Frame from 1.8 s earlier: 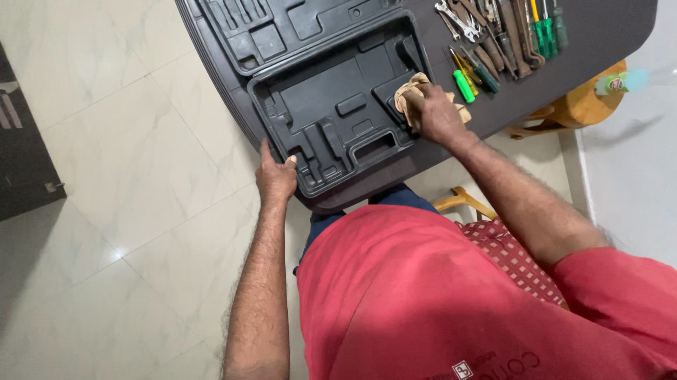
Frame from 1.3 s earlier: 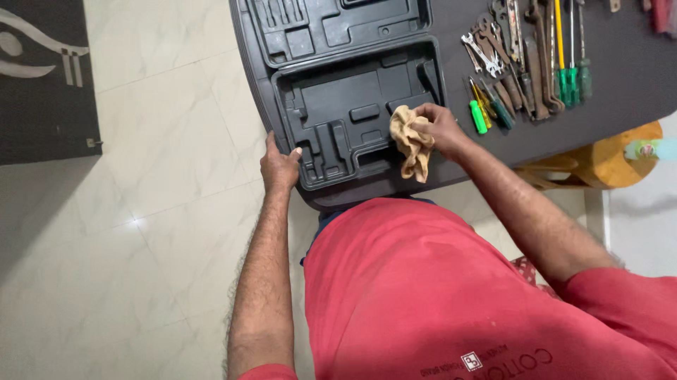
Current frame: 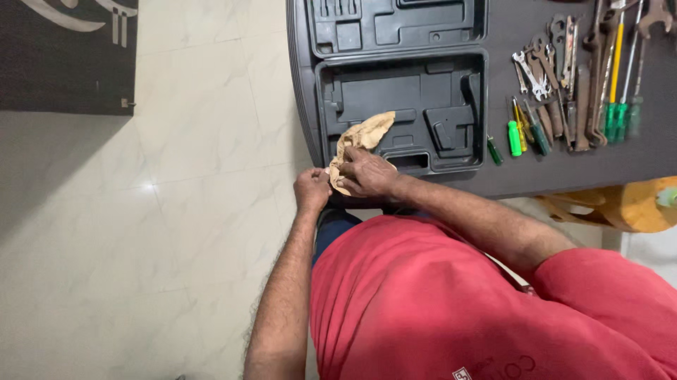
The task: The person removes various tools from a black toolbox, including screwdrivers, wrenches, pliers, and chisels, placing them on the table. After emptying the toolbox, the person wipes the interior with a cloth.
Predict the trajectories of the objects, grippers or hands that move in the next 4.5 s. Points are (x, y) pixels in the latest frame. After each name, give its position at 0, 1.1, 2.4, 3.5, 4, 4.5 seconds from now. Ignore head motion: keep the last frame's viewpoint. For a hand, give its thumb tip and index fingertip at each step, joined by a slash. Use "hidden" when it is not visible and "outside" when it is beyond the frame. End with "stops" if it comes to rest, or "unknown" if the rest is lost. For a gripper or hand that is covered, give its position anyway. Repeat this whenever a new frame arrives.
beige cloth: (358, 144) (455, 80) (377, 75) (486, 65) (478, 137) (475, 70)
left hand: (327, 169)/(327, 174) (333, 176)/(317, 138) (340, 177)/(325, 137) (336, 177)/(321, 140) (330, 168)/(319, 142) (338, 163)/(326, 139)
right hand: (342, 182)/(341, 168) (447, 97)/(447, 83) (392, 87)/(390, 59) (502, 59)/(514, 49) (488, 150)/(497, 138) (495, 78)/(500, 65)

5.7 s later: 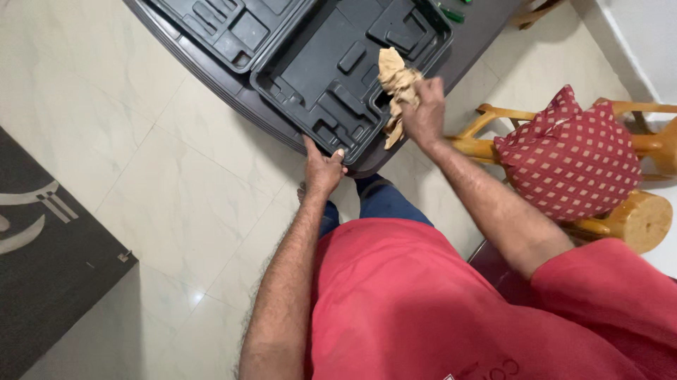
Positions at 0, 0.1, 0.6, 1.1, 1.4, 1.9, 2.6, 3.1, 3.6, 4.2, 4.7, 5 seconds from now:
beige cloth: (398, 90) (382, 108) (368, 167) (387, 115) (395, 116) (378, 110) (368, 123) (438, 93) (411, 120) (288, 105) (336, 152) (274, 89)
left hand: (340, 153)/(299, 133) (340, 153)/(300, 133) (335, 144)/(307, 131) (334, 149)/(293, 132) (333, 157)/(293, 141) (328, 154)/(294, 136) (325, 154)/(295, 137) (331, 152)/(302, 138) (331, 151)/(304, 138) (332, 157)/(306, 144) (296, 169)/(286, 156) (277, 139)/(256, 120)
right hand: (401, 103)/(408, 91) (380, 136)/(386, 123) (384, 172)/(380, 159) (382, 139)/(379, 117) (404, 137)/(392, 127) (386, 120)/(378, 108) (376, 122)/(371, 112) (422, 138)/(410, 135) (416, 121)/(410, 107) (310, 112)/(290, 96) (342, 171)/(325, 151) (291, 104)/(277, 82)

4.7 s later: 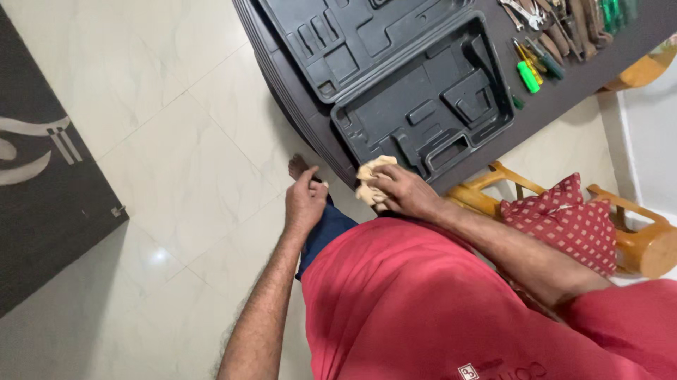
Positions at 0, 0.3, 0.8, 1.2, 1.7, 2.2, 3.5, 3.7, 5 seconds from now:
beige cloth: (373, 179) (331, 109) (392, 58) (436, 49) (436, 36) (435, 37) (393, 92) (392, 113) (352, 109)
left hand: (326, 184)/(318, 168) (317, 152)/(300, 130) (316, 146)/(291, 118) (314, 140)/(289, 112) (315, 132)/(291, 104) (320, 133)/(293, 101) (311, 130)/(286, 92) (314, 132)/(290, 93) (352, 106)/(365, 101)
right hand: (374, 198)/(364, 177) (343, 125)/(337, 103) (383, 89)/(367, 67) (422, 75)/(422, 50) (424, 68)/(423, 45) (423, 72)/(418, 52) (379, 122)/(397, 109) (400, 115)/(401, 104) (376, 120)/(366, 100)

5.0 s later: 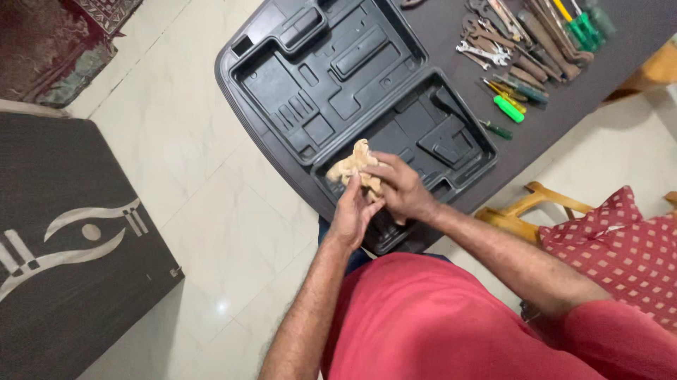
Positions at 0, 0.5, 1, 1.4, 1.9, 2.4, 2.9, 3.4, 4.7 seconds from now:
beige cloth: (358, 169) (356, 67) (366, 26) (285, 72) (312, 113) (390, 21) outside (378, 5) (374, 124)
left hand: (355, 169)/(371, 159) (255, 103)/(236, 93) (256, 107)/(243, 95) (257, 110)/(247, 99) (258, 109)/(250, 99) (260, 106)/(251, 96) (262, 105)/(250, 95) (259, 104)/(247, 93) (261, 115)/(234, 108)
right hand: (382, 176)/(370, 160) (359, 100)/(356, 80) (364, 77)/(357, 63) (290, 107)/(275, 95) (346, 120)/(339, 120) (364, 42)/(360, 6) (350, 15)/outside (368, 15)/outside (394, 143)/(393, 124)

